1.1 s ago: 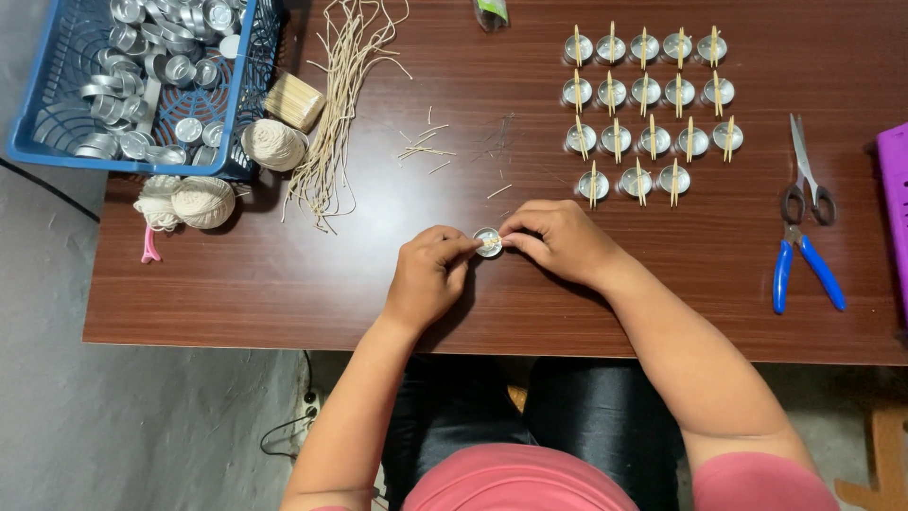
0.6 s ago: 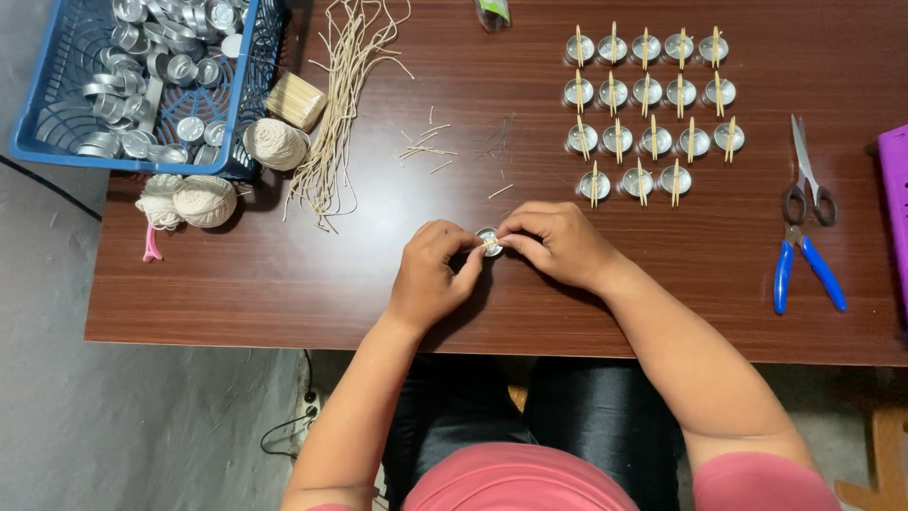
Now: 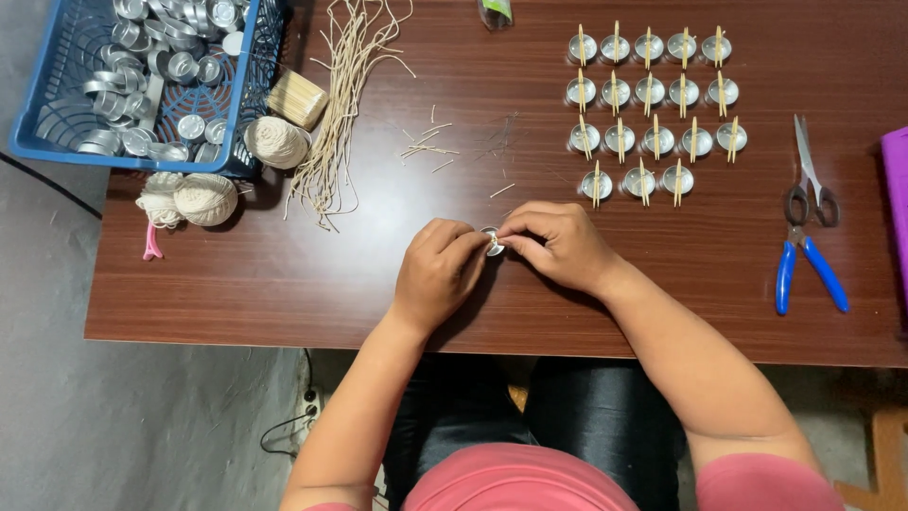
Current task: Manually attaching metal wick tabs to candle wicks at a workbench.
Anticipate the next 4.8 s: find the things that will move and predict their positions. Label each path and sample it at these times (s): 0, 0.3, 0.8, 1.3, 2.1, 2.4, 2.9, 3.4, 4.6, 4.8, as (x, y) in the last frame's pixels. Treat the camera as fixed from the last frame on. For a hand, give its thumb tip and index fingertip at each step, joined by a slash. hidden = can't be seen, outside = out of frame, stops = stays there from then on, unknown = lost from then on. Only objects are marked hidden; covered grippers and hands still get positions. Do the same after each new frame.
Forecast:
left hand: (484, 243)/(486, 240) (489, 242)/(487, 229) (478, 244)/(482, 239) (473, 246)/(481, 247) (476, 247)/(477, 240) (487, 258)/(477, 227) (488, 257)/(483, 214) stops

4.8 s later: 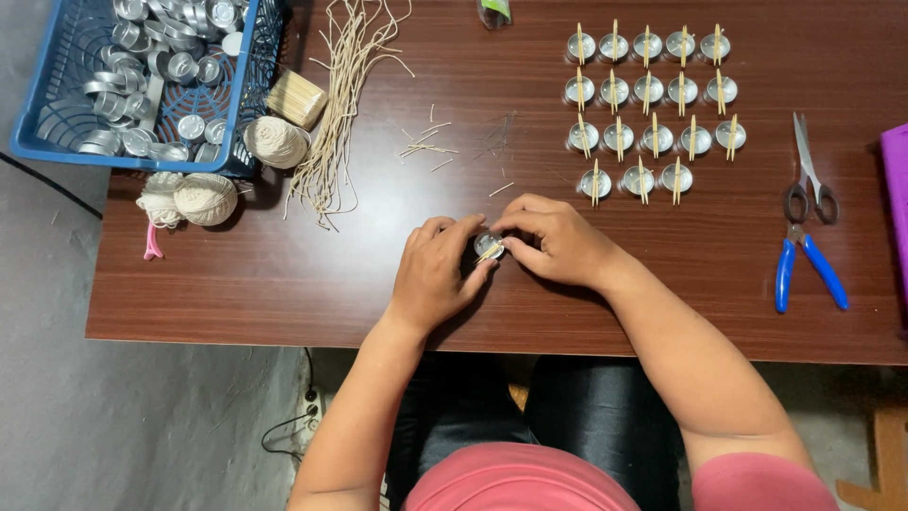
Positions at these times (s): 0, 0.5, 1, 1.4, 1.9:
left hand: (489, 262)/(483, 216) (489, 263)/(483, 230) (488, 257)/(474, 253) (482, 256)/(475, 255) (469, 259)/(469, 255)

